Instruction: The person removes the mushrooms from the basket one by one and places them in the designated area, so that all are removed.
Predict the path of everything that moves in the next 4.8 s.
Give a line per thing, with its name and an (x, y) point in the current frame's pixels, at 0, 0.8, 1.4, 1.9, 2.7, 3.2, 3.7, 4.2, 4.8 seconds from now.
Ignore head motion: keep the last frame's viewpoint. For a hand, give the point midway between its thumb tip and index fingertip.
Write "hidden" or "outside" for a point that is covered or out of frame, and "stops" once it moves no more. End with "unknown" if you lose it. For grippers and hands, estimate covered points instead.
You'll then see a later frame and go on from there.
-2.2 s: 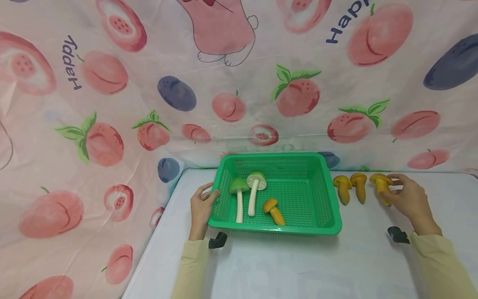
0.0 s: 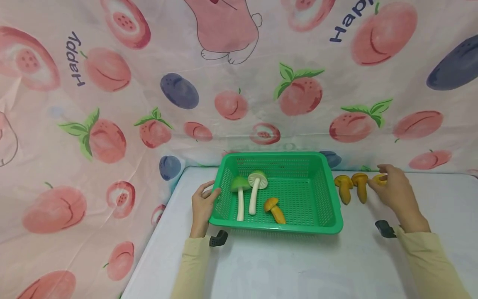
right hand: (373, 175) (345, 169) (323, 166) (308, 167) (290, 176) (285, 182) (279, 185) (268, 195) (267, 204)

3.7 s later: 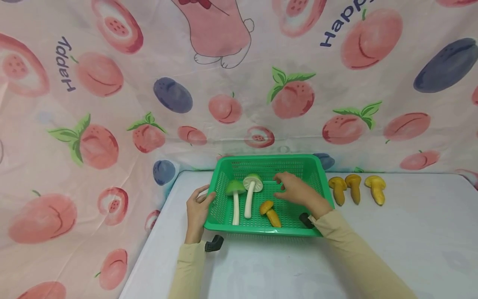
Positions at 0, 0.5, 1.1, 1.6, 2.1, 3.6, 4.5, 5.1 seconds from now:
yellow toy mushroom: (270, 213) (270, 213) (270, 213) (270, 213) (272, 210) (306, 194) (333, 193) (359, 194)
right hand: (274, 187) (263, 197) (263, 207) (264, 206) (266, 201) (302, 184) (331, 182) (359, 185)

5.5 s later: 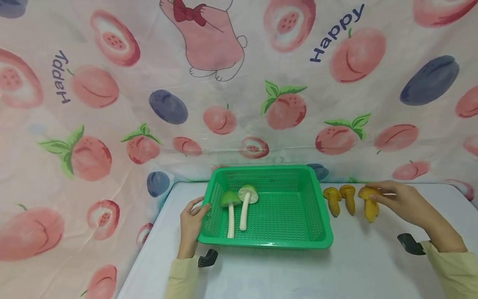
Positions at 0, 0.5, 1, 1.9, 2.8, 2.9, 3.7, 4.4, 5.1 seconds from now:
yellow toy mushroom: (370, 203) (385, 200) (391, 199) stops
right hand: (366, 193) (381, 191) (389, 190) (390, 192) unknown

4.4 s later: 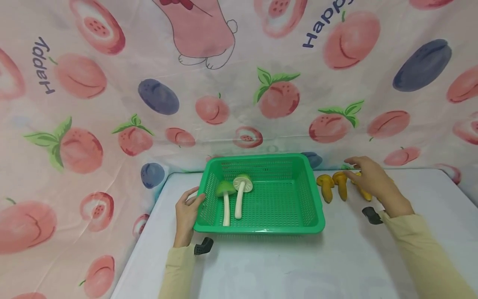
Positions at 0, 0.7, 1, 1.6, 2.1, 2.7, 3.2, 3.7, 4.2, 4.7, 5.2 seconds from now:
right hand: (344, 168) (317, 166) (310, 167) (293, 172) (278, 175) (263, 180) (249, 184) (242, 188) (240, 191) stops

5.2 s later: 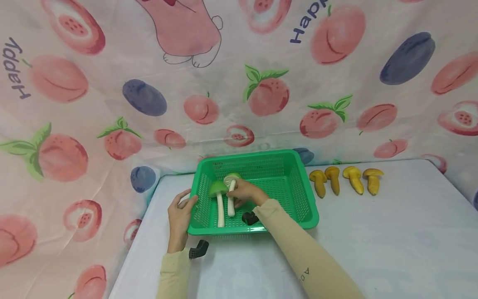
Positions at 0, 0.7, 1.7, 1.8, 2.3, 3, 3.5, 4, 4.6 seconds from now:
green-capped mushroom with white stem: (232, 193) (233, 192) (240, 183) (242, 183) (247, 181) (263, 179) (272, 179) (282, 180) (298, 181)
right hand: (230, 192) (234, 191) (242, 182) (243, 182) (248, 180) (263, 178) (273, 178) (283, 180) (300, 182)

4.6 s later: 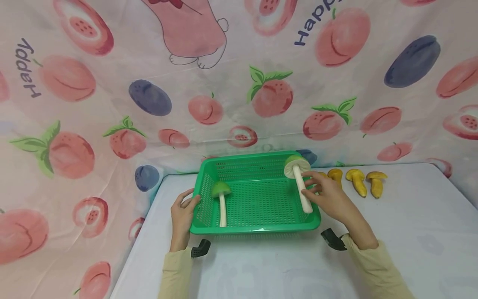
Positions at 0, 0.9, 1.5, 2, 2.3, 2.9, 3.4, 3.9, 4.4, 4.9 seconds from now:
green-capped mushroom with white stem: (300, 182) (324, 186) (336, 197) (339, 205) (339, 208) (338, 208) (338, 209) (338, 210) (338, 210) hidden
right hand: (303, 183) (325, 187) (338, 199) (342, 206) (341, 210) (341, 211) (342, 212) (337, 203) (327, 195) (316, 188)

